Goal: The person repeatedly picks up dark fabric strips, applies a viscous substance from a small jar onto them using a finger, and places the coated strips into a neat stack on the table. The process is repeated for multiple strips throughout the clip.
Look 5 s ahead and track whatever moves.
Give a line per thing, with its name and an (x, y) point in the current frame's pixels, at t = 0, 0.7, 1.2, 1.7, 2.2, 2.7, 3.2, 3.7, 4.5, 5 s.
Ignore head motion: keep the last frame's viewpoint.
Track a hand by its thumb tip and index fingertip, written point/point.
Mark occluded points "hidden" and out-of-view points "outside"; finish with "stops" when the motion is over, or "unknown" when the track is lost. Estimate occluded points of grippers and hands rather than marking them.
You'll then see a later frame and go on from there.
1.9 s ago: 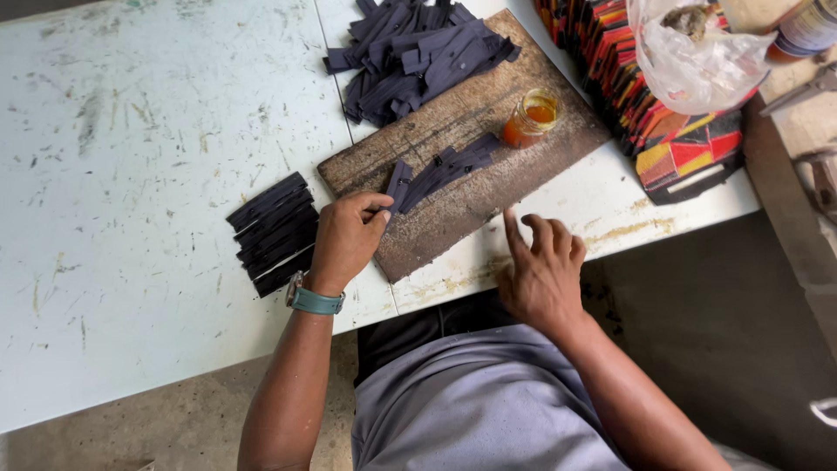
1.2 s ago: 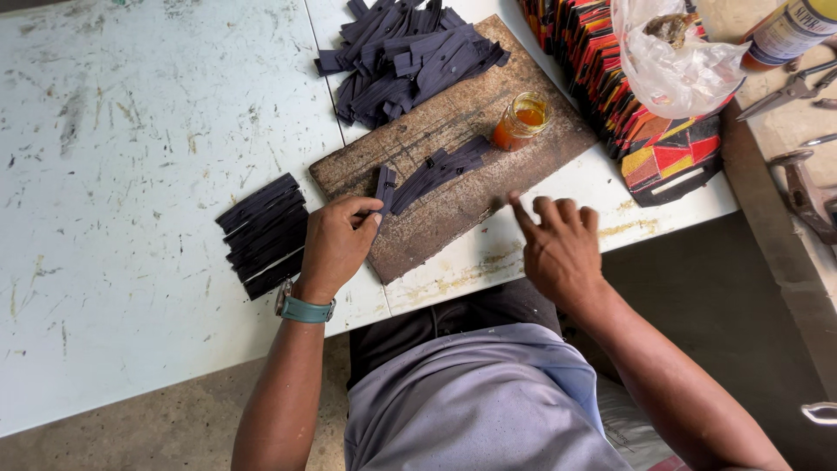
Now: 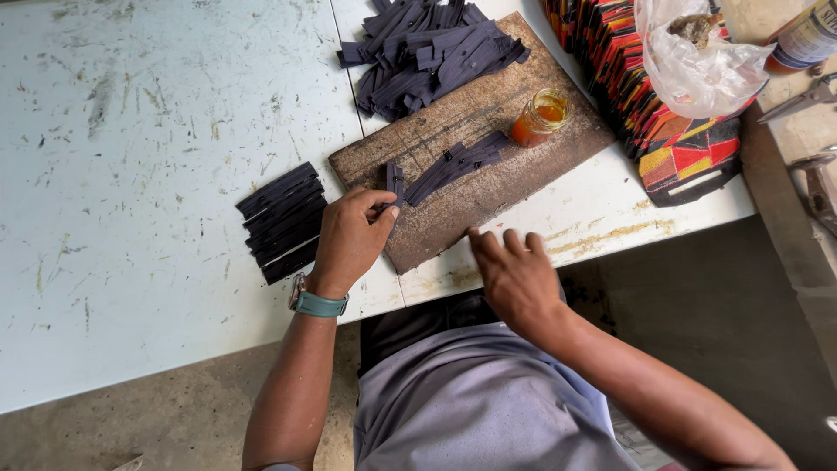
dark fabric zipper strip: (391, 191) (395, 197) (399, 201) (487, 201) (486, 204) (486, 210) (485, 210) (485, 213) (497, 206) (494, 204)
left hand: (396, 209)/(393, 198) (397, 220)/(395, 208) (391, 221)/(394, 207) (485, 202)/(483, 197) (484, 212)/(476, 202) (480, 218)/(469, 206) (479, 219)/(468, 204) (479, 221)/(465, 206) (470, 216)/(476, 206) (463, 218)/(476, 211)
right hand: (483, 274)/(462, 230) (551, 225)/(527, 204) (533, 234)/(518, 208) (604, 148)/(573, 118) (593, 126)/(547, 114) (562, 237)/(547, 178) (545, 278)/(547, 190) (529, 283)/(515, 204) (596, 127)/(559, 109) (609, 157)/(571, 131)

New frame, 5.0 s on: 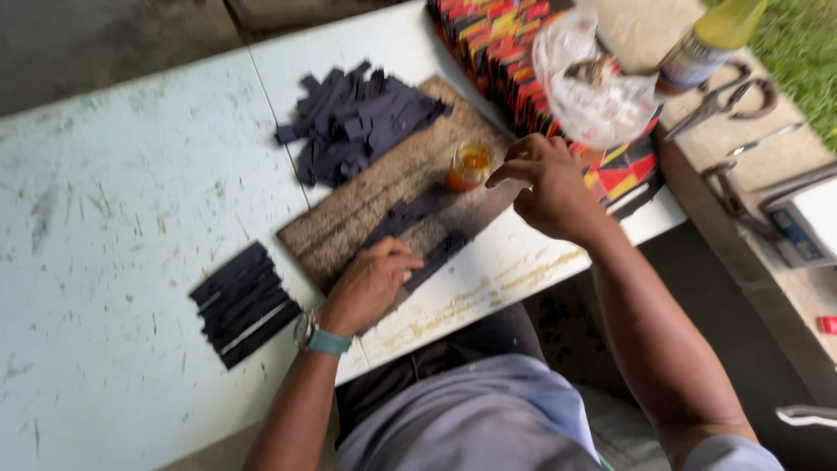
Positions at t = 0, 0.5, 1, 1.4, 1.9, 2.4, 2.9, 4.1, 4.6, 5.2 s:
dark fabric zipper strip: (435, 259) (433, 268) (433, 268) (434, 269) (431, 270) (434, 266) (434, 270) (480, 245) (443, 255) (428, 272)
left hand: (408, 278)/(421, 268) (407, 289)/(418, 276) (405, 288)/(414, 276) (406, 288)/(414, 277) (406, 289)/(412, 276) (408, 286)/(413, 275) (418, 272)/(425, 262) (462, 237)/(457, 229) (427, 263)/(413, 246) (411, 280)/(396, 264)
right hand: (527, 202)/(488, 184) (461, 328)/(444, 274) (431, 341)/(422, 297) (493, 192)/(488, 170) (461, 295)/(453, 236) (430, 343)/(415, 294) (459, 321)/(452, 269) (527, 266)/(546, 222) (496, 270)/(486, 205) (486, 290)/(464, 221)

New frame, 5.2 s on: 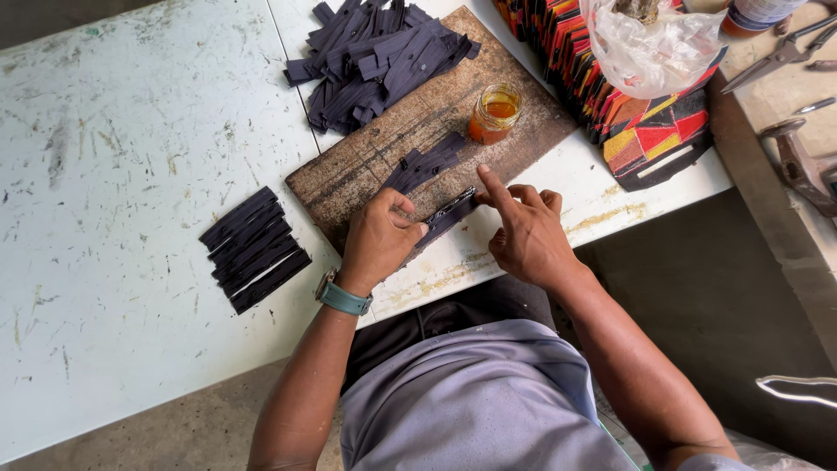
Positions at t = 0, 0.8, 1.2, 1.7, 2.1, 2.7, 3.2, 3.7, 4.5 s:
right hand: (503, 242)/(486, 166) (540, 102)/(497, 105) (561, 160)/(525, 132) (500, 276)/(481, 196) (496, 274)/(478, 196) (550, 140)/(519, 104) (556, 117)/(507, 109) (505, 278)/(481, 193) (452, 314)/(435, 246)

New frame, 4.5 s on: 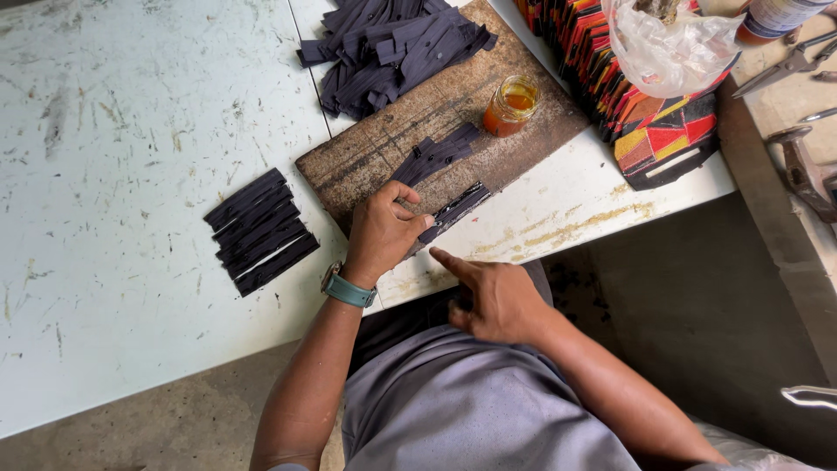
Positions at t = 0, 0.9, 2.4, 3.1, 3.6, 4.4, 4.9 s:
dark fabric zipper strip: (454, 212) (453, 211) (451, 210) (452, 208) (454, 209) (315, 265) (277, 279)
left hand: (430, 217)/(415, 200) (431, 217)/(415, 199) (431, 216)/(415, 199) (429, 216)/(412, 198) (429, 216)/(413, 199) (290, 278)/(264, 256) (246, 295)/(218, 277)
right hand: (456, 303)/(442, 234) (446, 279)/(435, 234) (496, 270)/(488, 189) (450, 279)/(455, 217) (440, 286)/(428, 237) (418, 311)/(415, 235) (334, 297)/(328, 230)

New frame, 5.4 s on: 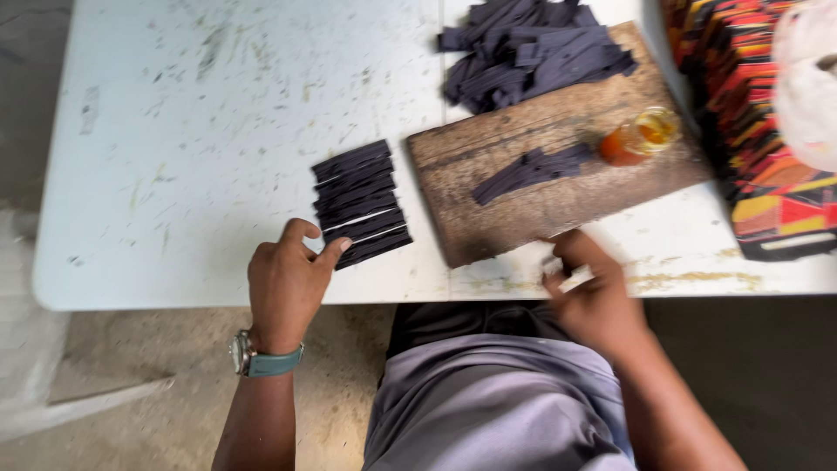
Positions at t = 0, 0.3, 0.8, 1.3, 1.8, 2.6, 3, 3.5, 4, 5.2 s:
dark fabric zipper strip: (373, 247) (390, 257) stops
dark fabric zipper strip: hidden hidden (520, 182) (521, 177) (520, 167) (574, 220) stops
curled dark fabric strip: hidden hidden hidden (522, 156) (505, 145) (521, 161) stops
left hand: (354, 242)/(327, 237) (496, 191)/(486, 185) (500, 176)/(490, 175) (506, 191)/(492, 188) (500, 167)/(496, 162) (559, 225)/(551, 222) (557, 230)/(551, 226) (553, 228)/(547, 209) (549, 227)/(544, 206) (538, 241)/(549, 231)
right hand: (553, 265)/(551, 241) (696, 166)/(665, 132) (711, 159)/(666, 129) (719, 193)/(685, 158) (723, 240)/(722, 189) (627, 291)/(631, 220) (615, 277)/(612, 213) (594, 294)/(601, 225) (599, 263)/(614, 228) (584, 320)/(580, 237)

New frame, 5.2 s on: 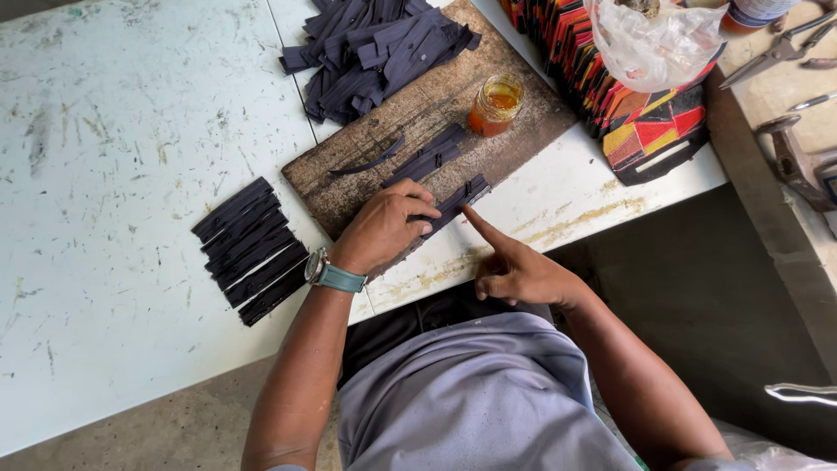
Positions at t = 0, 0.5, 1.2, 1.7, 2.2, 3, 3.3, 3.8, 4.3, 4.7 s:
dark fabric zipper strip: (456, 203) (453, 207) (455, 205) (455, 205) (447, 211) (506, 192) (475, 180) (464, 178) (454, 194) (449, 200)
left hand: (428, 229)/(436, 216) (426, 227)/(433, 216) (427, 223)/(433, 213) (427, 224)/(432, 214) (454, 194)/(466, 188) (498, 172)/(495, 166) (453, 154)/(447, 148) (438, 175)/(435, 158) (424, 208)/(406, 189) (417, 212)/(410, 202)
right hand: (486, 292)/(464, 213) (462, 281)/(450, 218) (448, 284)/(433, 234) (471, 261)/(455, 216) (486, 241)/(481, 204) (504, 259)/(510, 220) (532, 236)/(552, 196) (497, 192)/(539, 143) (490, 189)/(524, 129) (527, 149)/(527, 100)

